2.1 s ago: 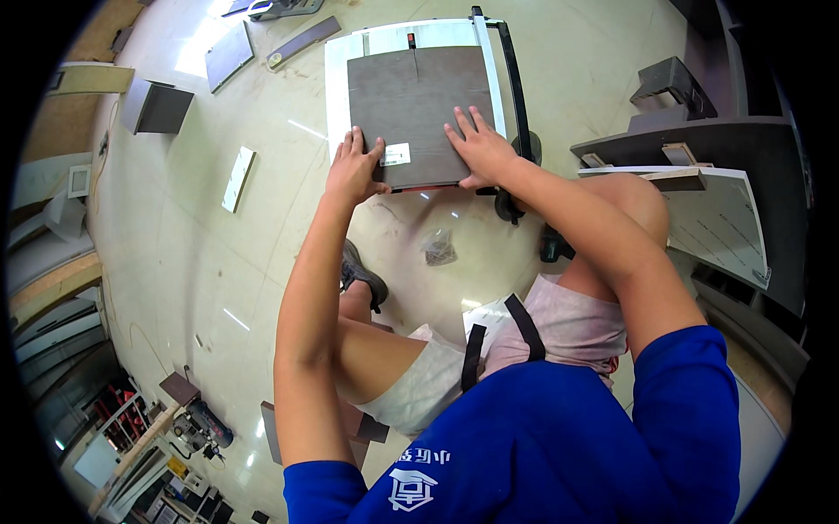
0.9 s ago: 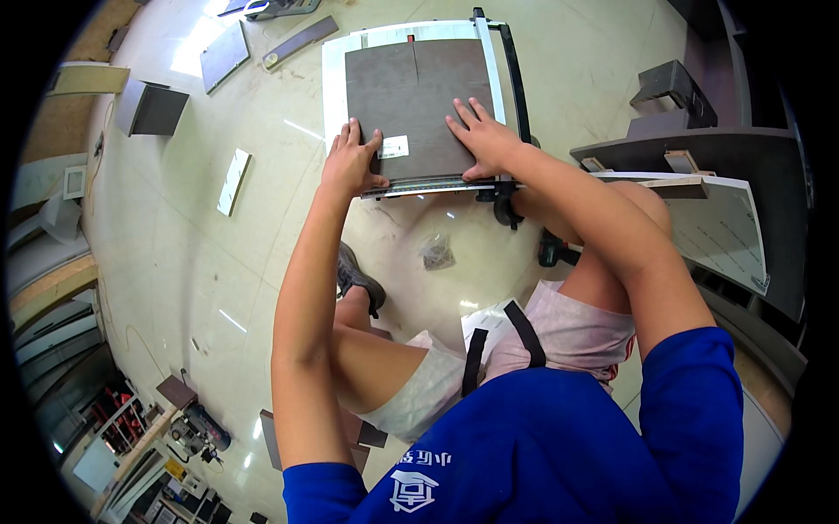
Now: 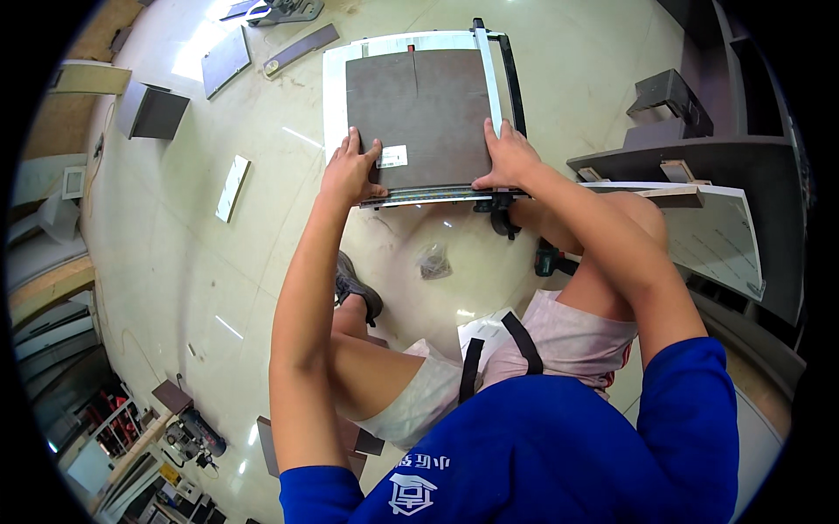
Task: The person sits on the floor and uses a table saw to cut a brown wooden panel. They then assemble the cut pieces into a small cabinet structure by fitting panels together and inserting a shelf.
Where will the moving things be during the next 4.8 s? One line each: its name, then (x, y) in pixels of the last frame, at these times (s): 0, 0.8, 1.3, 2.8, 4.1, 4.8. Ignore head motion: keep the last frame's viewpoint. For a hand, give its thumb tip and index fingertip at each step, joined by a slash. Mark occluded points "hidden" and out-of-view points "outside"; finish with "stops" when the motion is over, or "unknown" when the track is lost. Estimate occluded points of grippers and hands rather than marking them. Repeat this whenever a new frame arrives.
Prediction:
brown wooden panel with white label: (383, 121) (382, 116) (383, 112) (383, 99) (382, 86) (382, 81)
left hand: (379, 194)/(378, 139) (380, 191)/(378, 135) (380, 184)/(378, 130) (377, 167)/(378, 144) (376, 152)/(378, 130) (375, 146)/(377, 123)
right hand: (480, 185)/(492, 119) (480, 180)/(498, 119) (479, 178)/(498, 120) (478, 163)/(498, 119) (476, 147)/(502, 100) (474, 140)/(503, 92)

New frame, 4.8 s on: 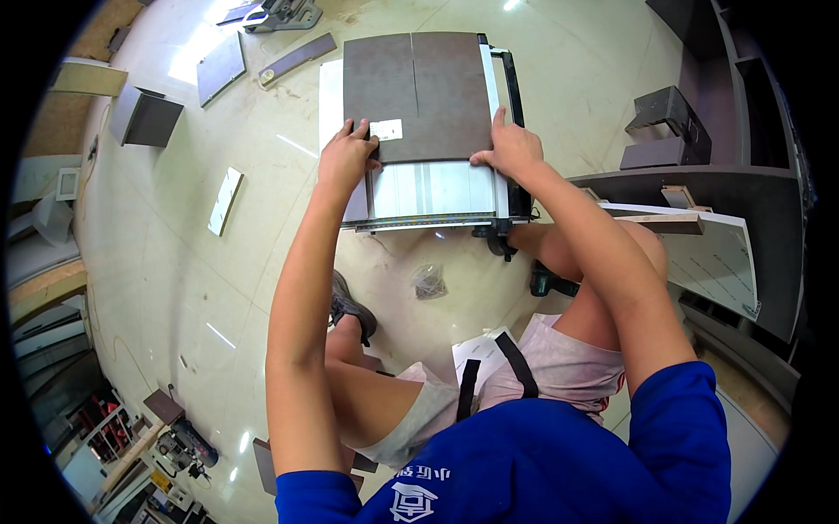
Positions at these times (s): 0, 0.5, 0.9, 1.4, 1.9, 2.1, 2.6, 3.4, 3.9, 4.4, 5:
brown wooden panel with white label: (380, 98) (380, 96) (380, 89) (380, 85) (378, 79) (379, 77) (378, 73) stops
left hand: (372, 166)/(375, 142) (373, 163)/(375, 138) (372, 157)/(374, 132) (372, 151)/(374, 126) (371, 144)/(373, 120) (371, 142)/(374, 118) (371, 136)/(373, 114) (370, 129)/(374, 106) stops
right hand: (474, 162)/(505, 112) (475, 157)/(506, 109) (474, 151)/(503, 115) (474, 146)/(501, 120) (474, 138)/(501, 116) (474, 137)/(501, 115) (472, 132)/(501, 110) (472, 126)/(500, 108) stops

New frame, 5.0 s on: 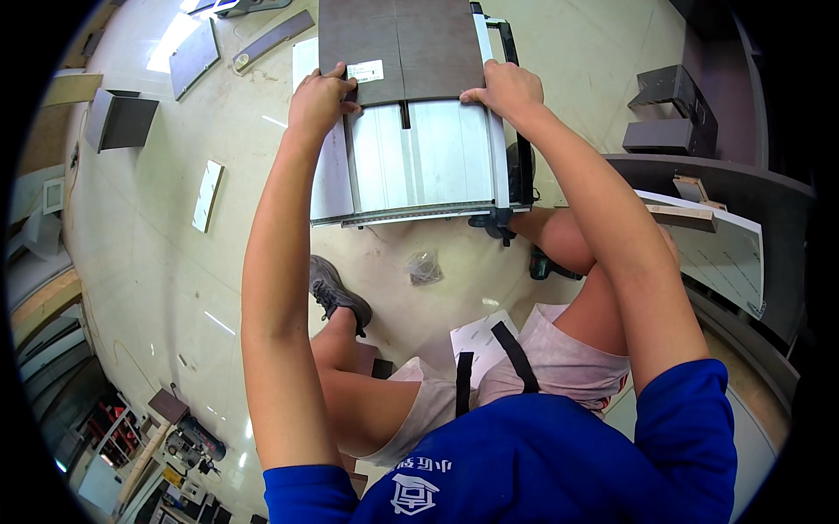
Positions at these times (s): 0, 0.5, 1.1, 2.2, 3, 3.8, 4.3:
left hand: (350, 108)/(354, 80) (351, 106)/(353, 79) (350, 104)/(352, 77) (390, 206)/(395, 207) (375, 129)/(378, 132) outside/(324, 14) outside/(333, 12)
right hand: (463, 98)/(496, 84) (464, 97)/(497, 83) (464, 97)/(497, 83) (621, 134)/(618, 130) (487, 6)/(502, 6) outside outside/(448, 1)

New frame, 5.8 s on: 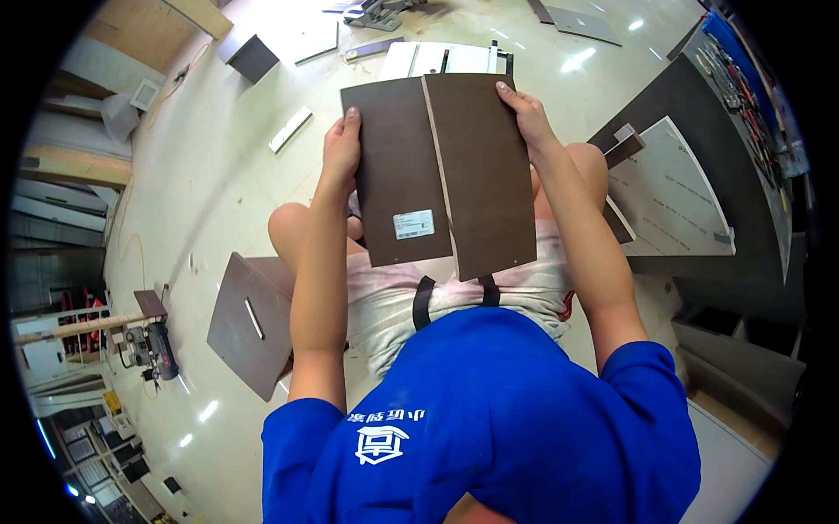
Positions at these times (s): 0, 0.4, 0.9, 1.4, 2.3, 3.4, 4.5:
brown wooden panel with white label: (397, 170) (420, 181) (480, 180) (366, 120) (387, 143) (454, 169) (414, 125)
plain brown wooden panel: (482, 170) (471, 166) (491, 171) (425, 149) (431, 175) (425, 178) (445, 154)
left hand: (355, 109)/(374, 115) (399, 107)/(420, 118) (466, 106)/(463, 120) (386, 113)/(390, 113) (398, 134)/(403, 142) (387, 137)/(403, 143) (385, 132)/(396, 132)
right hand: (501, 84)/(488, 95) (499, 87)/(481, 92) (512, 93)/(489, 98) (440, 120)/(442, 120) (444, 146)/(441, 151) (435, 161)/(445, 158) (469, 141)/(467, 140)

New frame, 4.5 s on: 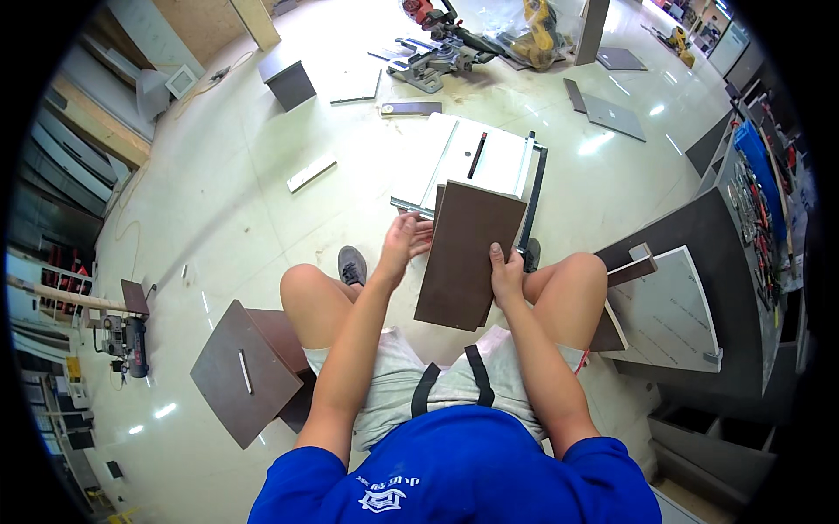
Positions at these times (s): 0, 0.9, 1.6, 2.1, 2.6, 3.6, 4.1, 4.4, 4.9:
brown wooden panel with white label: (439, 210) (456, 207) (461, 210) (461, 209) (460, 209) (458, 207) hidden hidden hidden
plain brown wooden panel: (468, 255) (456, 268) stops
left hand: (413, 218)/(422, 217) (424, 242)/(427, 231) (424, 243)/(428, 228) (426, 244)/(428, 229) (426, 244)/(426, 231) (426, 242)/(431, 238) (415, 233)/(438, 243) (421, 243)/(445, 253) (418, 240)/(439, 251)
right hand: (493, 245)/(490, 239) (479, 246)/(480, 243) (483, 246)/(482, 248) (485, 245)/(481, 246) (486, 245)/(482, 252) (484, 243)/(482, 251) (486, 227)/(481, 248) (486, 229)/(477, 250) (479, 234)/(472, 242)

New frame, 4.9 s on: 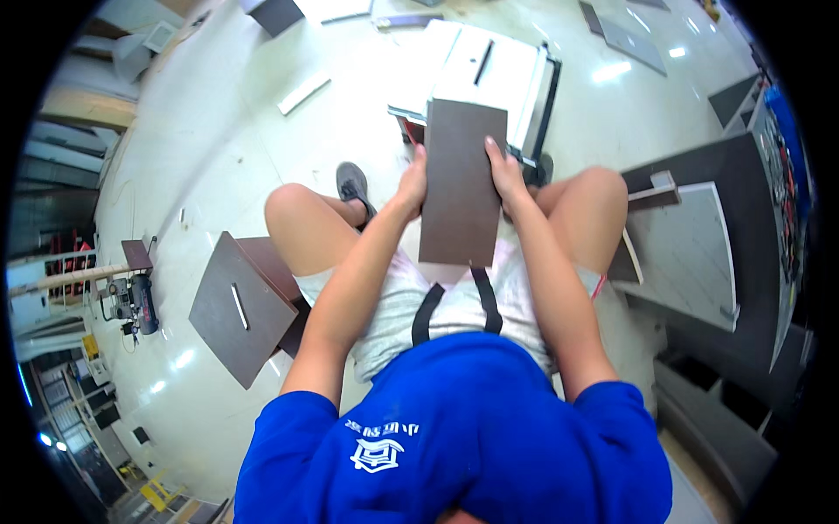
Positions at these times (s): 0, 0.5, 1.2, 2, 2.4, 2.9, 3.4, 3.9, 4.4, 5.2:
brown wooden panel with white label: hidden hidden (220, 121) (318, 330) (344, 368) (344, 354) (329, 351) (316, 347) (317, 350) (332, 402)
plain brown wooden panel: (463, 183) (452, 168) (326, 200) (334, 396) (322, 356) (320, 338) (306, 335) (288, 331) (292, 329) (279, 351)
left hand: (418, 146)/(443, 159) (424, 131)/(440, 126) (262, 333)/(245, 284) (307, 448)/(315, 427) (297, 399)/(307, 388) (294, 372)/(309, 368) (286, 383)/(289, 375) (280, 376)/(275, 371) (283, 377)/(267, 364) (290, 430)/(278, 417)
right hand: (488, 139)/(480, 149) (519, 148)/(509, 124) (505, 217)/(474, 182) (344, 358)/(344, 353) (336, 320)/(343, 313) (341, 300)/(353, 293) (329, 297)/(334, 288) (314, 290)/(314, 281) (312, 293)/(313, 276) (363, 360)/(350, 346)

